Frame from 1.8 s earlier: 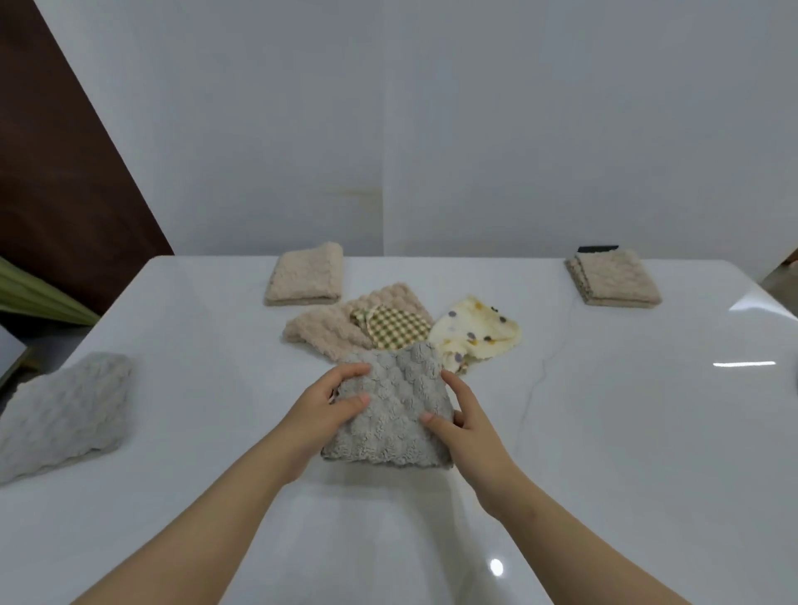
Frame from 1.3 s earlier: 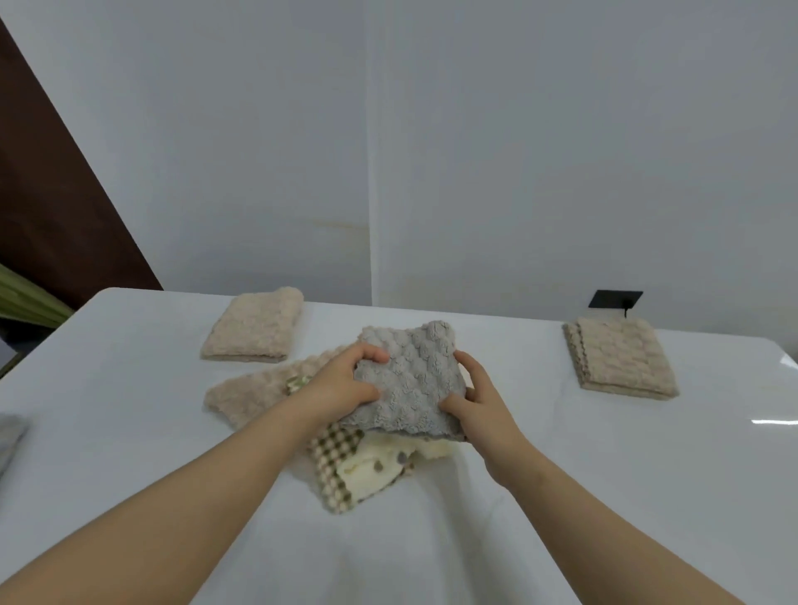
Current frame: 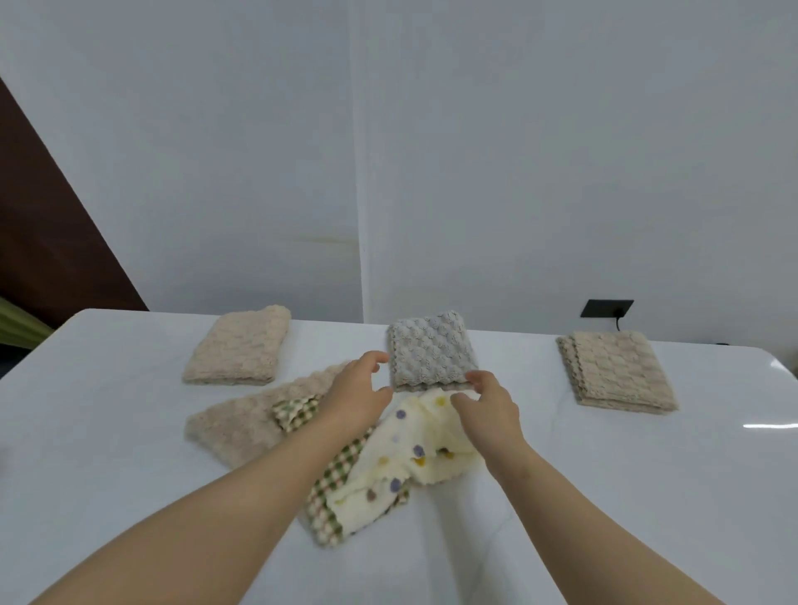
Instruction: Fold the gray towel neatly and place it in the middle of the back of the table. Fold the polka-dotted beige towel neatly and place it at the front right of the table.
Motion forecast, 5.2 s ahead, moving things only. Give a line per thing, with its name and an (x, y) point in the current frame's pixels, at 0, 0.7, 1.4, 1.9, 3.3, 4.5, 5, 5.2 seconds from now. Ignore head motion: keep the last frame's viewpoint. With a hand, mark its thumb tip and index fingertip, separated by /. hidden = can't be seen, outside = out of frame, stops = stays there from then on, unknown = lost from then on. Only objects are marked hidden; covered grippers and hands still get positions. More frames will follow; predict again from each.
polka-dotted beige towel: (405, 452) (405, 452) (405, 452) (405, 452) outside outside outside outside
left hand: (389, 382)/(388, 354) outside/(262, 578) outside outside/(249, 582) outside outside outside outside
right hand: (455, 395)/(462, 370) outside/(350, 579) outside outside/(330, 568) outside outside outside outside

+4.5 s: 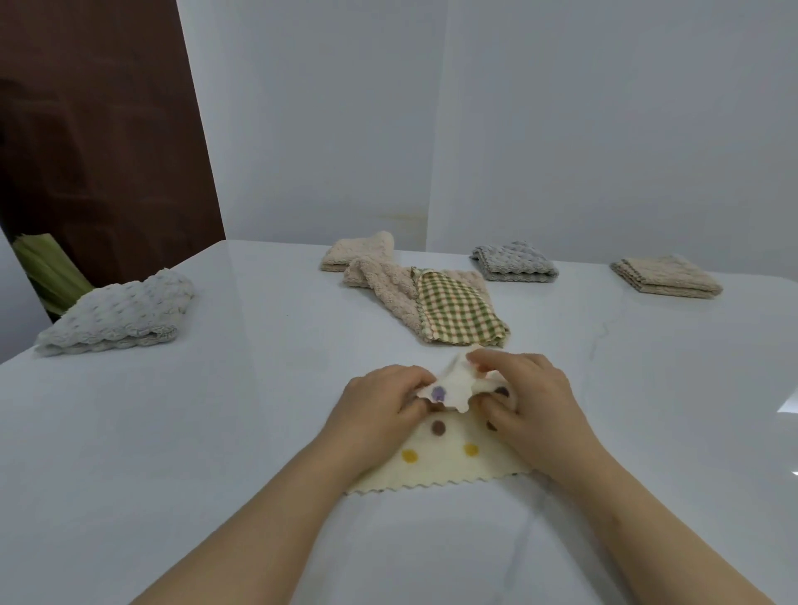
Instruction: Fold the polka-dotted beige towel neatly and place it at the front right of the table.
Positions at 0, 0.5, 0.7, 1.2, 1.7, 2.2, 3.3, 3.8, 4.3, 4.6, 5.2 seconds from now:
polka-dotted beige towel: (445, 430) (422, 455) (425, 458) (450, 444) (447, 448) (442, 451) (443, 448) (428, 434) (420, 425) (420, 418) (418, 396)
left hand: (438, 387)/(441, 379) (372, 353)/(376, 365) (360, 356)/(359, 350) (367, 356)/(367, 358) (404, 378)/(405, 358) (397, 404)/(399, 398) (412, 395)/(416, 361) (396, 398)/(406, 396) (397, 418)/(410, 427) (423, 449)/(418, 435) (353, 383)/(371, 376)
right hand: (479, 386)/(461, 353) (478, 399)/(473, 407) (480, 408)/(472, 391) (531, 345)/(547, 305) (487, 389)/(480, 398) (517, 403)/(516, 405) (473, 396)/(467, 365) (458, 430)/(464, 426) (435, 467)/(439, 462) (419, 524)/(413, 486) (462, 439)/(449, 418)

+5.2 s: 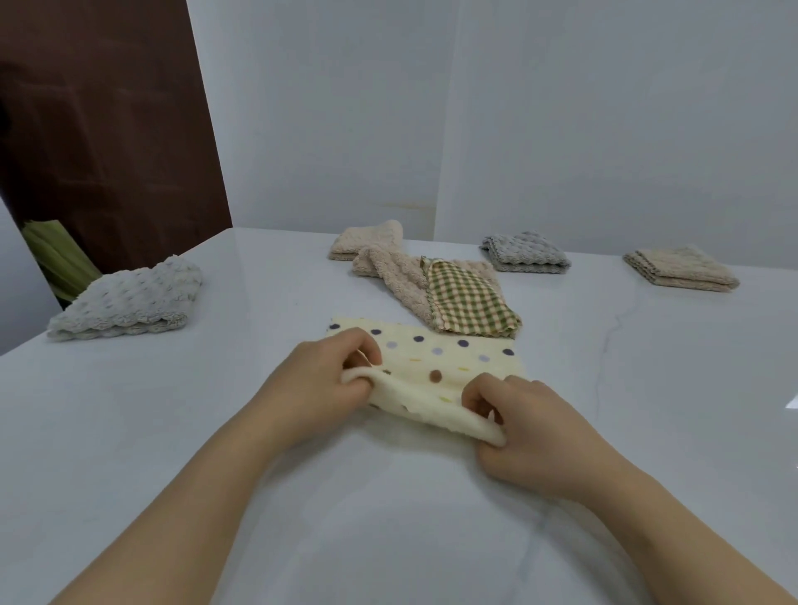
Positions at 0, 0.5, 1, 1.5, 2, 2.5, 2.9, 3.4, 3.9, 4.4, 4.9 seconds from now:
polka-dotted beige towel: (430, 387) (424, 375) (436, 416) (436, 398) (437, 410) (434, 416) (433, 411) (424, 403) (439, 402) (441, 362) (447, 399)
left hand: (365, 372)/(384, 366) (327, 332)/(337, 326) (351, 364)/(365, 368) (352, 337)/(355, 335) (358, 364)/(352, 366) (365, 370)/(357, 377) (359, 346)/(355, 353) (347, 327)/(343, 334) (348, 372)/(341, 368) (333, 311)/(330, 315) (348, 328)/(338, 336)
right hand: (475, 430)/(463, 409) (522, 356)/(509, 371) (522, 386)/(527, 399) (531, 353)/(527, 364) (519, 374)/(519, 376) (516, 381)/(512, 379) (520, 374)/(512, 376) (513, 379)/(519, 371) (527, 353)/(528, 347) (547, 326)/(563, 332) (548, 329)/(556, 346)

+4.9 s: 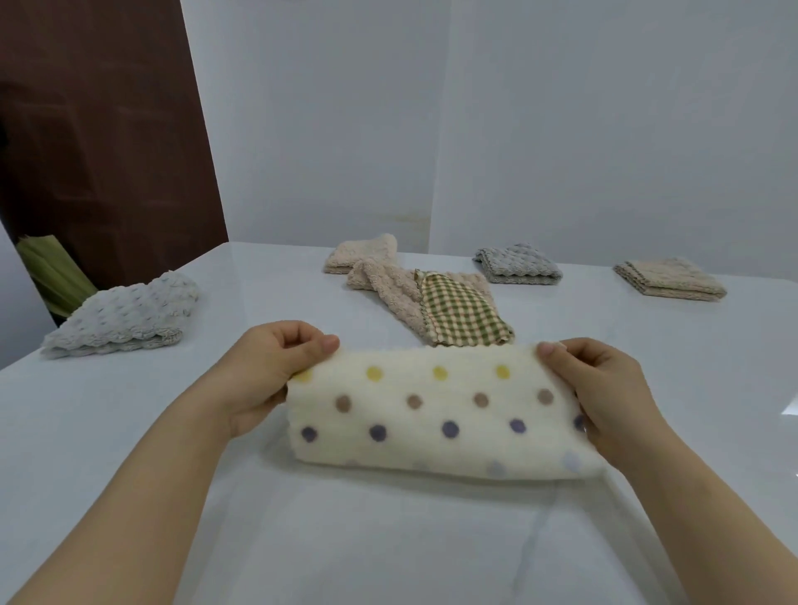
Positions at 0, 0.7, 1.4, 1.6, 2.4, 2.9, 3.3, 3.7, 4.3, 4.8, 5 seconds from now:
polka-dotted beige towel: (440, 413) (444, 400) (452, 401) (453, 400) (450, 372) (441, 426) (439, 397) (434, 400) (428, 404) stops
left hand: (342, 343)/(331, 351) (345, 370)/(345, 364) (365, 398)/(368, 383) (356, 363)/(349, 362) (337, 319)/(344, 320) (367, 386)/(372, 359) (376, 394)/(375, 332) (360, 397)/(354, 348) (342, 401)/(359, 369) (428, 415)/(425, 371) (432, 416)/(428, 374)
right hand: (539, 342)/(546, 359) (547, 336)/(550, 340) (545, 332)/(550, 341) (548, 328)/(554, 337) (577, 315)/(582, 328) (528, 368)/(541, 349) (522, 375)/(537, 340) (523, 387)/(527, 347) (527, 386)/(533, 359) (483, 392)/(487, 380) (484, 391)/(527, 390)

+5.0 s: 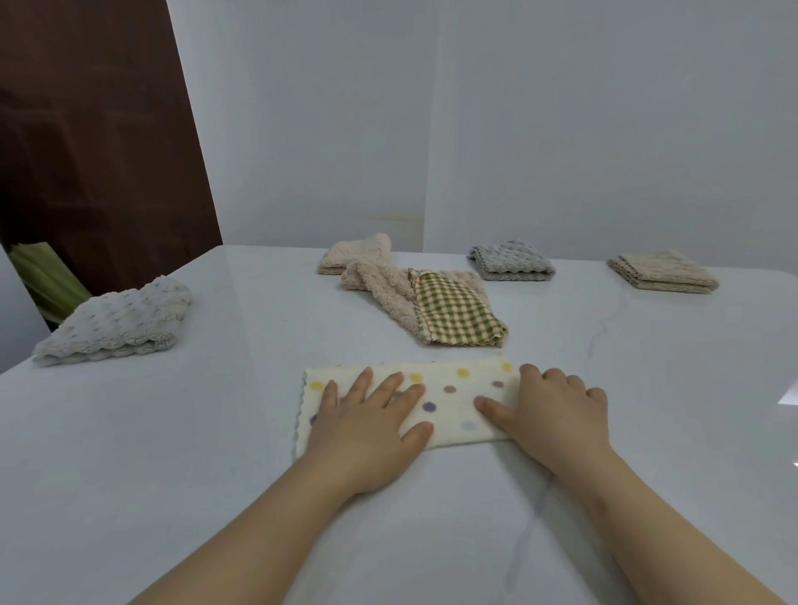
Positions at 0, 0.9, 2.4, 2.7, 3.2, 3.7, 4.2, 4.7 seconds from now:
polka-dotted beige towel: (421, 404) (439, 404) (403, 415) (404, 418) (406, 418) (413, 420) (418, 398) (406, 404)
left hand: (425, 415)/(422, 372) (395, 350)/(402, 335) (401, 419)/(386, 366) (405, 473)/(383, 378) (401, 426)/(379, 371) (393, 418)/(360, 418) (388, 384)/(403, 360) (409, 393)/(410, 372)
right hand: (477, 388)/(521, 387) (490, 335)/(500, 323) (414, 406)/(408, 371) (417, 396)/(417, 384) (412, 407)/(413, 371) (441, 399)/(464, 406) (454, 386)/(461, 360) (462, 392)/(442, 384)

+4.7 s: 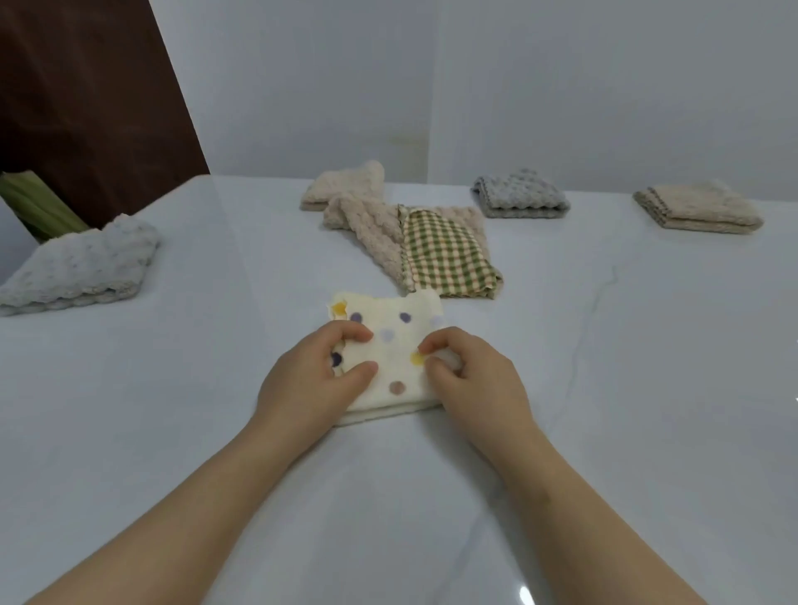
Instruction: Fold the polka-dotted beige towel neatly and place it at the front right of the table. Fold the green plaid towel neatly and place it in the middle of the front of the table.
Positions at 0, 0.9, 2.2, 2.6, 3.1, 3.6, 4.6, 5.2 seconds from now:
polka-dotted beige towel: (390, 354) (533, 479) outside outside outside hidden hidden hidden
green plaid towel: (446, 254) (446, 254) (446, 254) (446, 254) (446, 254) (441, 248) (378, 301) (372, 319)
left hand: (377, 356)/(376, 334) (575, 464)/(594, 431) outside outside (426, 341)/(434, 334) (382, 307)/(387, 316) (329, 333)/(347, 328) (345, 326)/(347, 329)
right hand: (437, 355)/(415, 346) (690, 488)/(665, 453) outside outside (506, 341)/(493, 333) (421, 301)/(428, 281) (373, 348)/(362, 364) (371, 313)/(359, 331)

